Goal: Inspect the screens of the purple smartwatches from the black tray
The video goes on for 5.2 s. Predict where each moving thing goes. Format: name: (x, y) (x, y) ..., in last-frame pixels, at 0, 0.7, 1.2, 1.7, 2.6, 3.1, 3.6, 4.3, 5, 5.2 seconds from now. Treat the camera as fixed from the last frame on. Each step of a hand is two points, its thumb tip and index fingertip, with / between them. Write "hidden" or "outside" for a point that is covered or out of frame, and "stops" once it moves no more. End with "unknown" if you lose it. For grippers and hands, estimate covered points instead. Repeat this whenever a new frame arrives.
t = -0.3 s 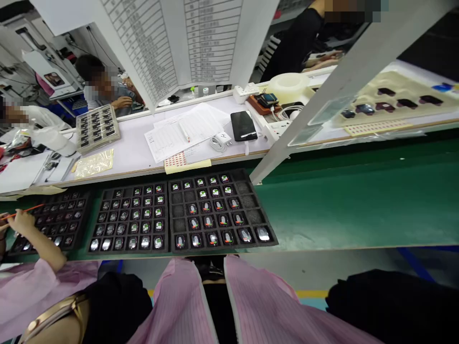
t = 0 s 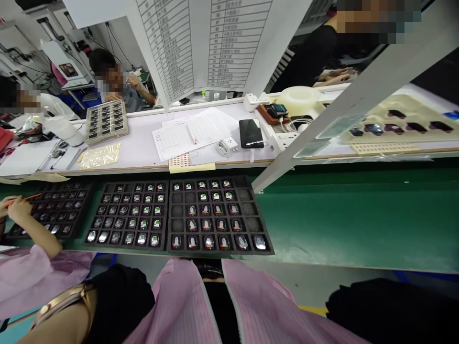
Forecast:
purple smartwatch: hidden (209, 206) (223, 200) (211, 195) (215, 188) (215, 191) (216, 191) (191, 201) (175, 208) (176, 209)
purple smartwatch: hidden (260, 199) (252, 193) (241, 187) (247, 186) (245, 185) (245, 187) (247, 193) (249, 206) (249, 205)

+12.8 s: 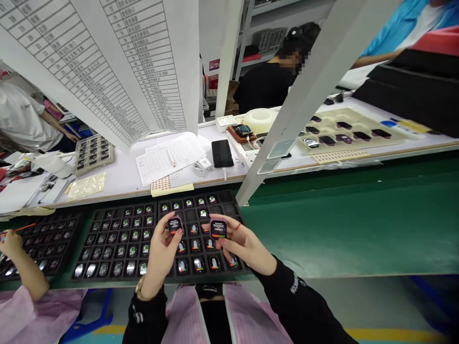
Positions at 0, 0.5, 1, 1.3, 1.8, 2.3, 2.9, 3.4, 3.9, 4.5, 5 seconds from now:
purple smartwatch: (175, 226) (194, 225) (192, 224) (192, 223) (193, 222) (194, 222) (196, 223) (197, 224) (192, 220) (187, 215) (177, 217)
purple smartwatch: (218, 228) (214, 222) (212, 223) (211, 222) (211, 221) (211, 222) (212, 220) (214, 222) (211, 218) (198, 214) (191, 215)
left hand: (183, 228)/(175, 212) (193, 228)/(192, 213) (197, 232)/(190, 212) (198, 231)/(191, 212) (199, 227)/(191, 208) (199, 227)/(192, 210) (201, 227)/(195, 211) (203, 227)/(197, 212) (196, 220)/(193, 210) (187, 218)/(184, 209) (180, 220)/(174, 207)
right hand: (218, 236)/(211, 214) (210, 221)/(206, 215) (214, 212)/(201, 213) (214, 212)/(202, 213) (215, 216)/(203, 211) (210, 231)/(203, 210) (210, 227)/(203, 211) (214, 223)/(205, 211) (209, 224)/(205, 209) (198, 219)/(198, 208) (202, 210)/(202, 208)

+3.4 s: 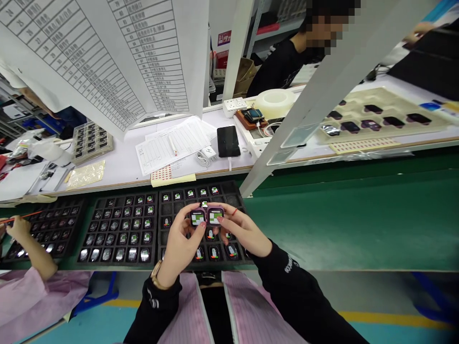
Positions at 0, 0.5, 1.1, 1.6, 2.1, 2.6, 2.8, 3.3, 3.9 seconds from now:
purple smartwatch: (197, 218) (192, 213) (187, 205) (177, 207) stops
purple smartwatch: (215, 217) (212, 212) (199, 205) (191, 205) stops
purple smartwatch: (166, 198) (166, 198) (166, 198) (166, 198) (167, 197) (168, 195) (175, 199) (183, 214) (189, 225)
purple smartwatch: (204, 204) (204, 204) (205, 202) (205, 201) (205, 202) (202, 203) (199, 203) (200, 212) (206, 221)
left hand: (204, 222)/(198, 206) (196, 215)/(194, 203) (188, 209)/(185, 200) (180, 211)/(175, 198) (169, 203)/(168, 193) (171, 197)/(168, 191) (178, 201)/(175, 193) (179, 211)/(183, 203) (186, 224)/(188, 211)
right hand: (216, 218)/(206, 205) (210, 218)/(206, 202) (199, 210)/(199, 199) (203, 201)/(203, 198) (206, 202)/(204, 202) (204, 197)/(201, 200) (198, 202)/(199, 201) (199, 211)/(198, 207) (203, 227)/(201, 215)

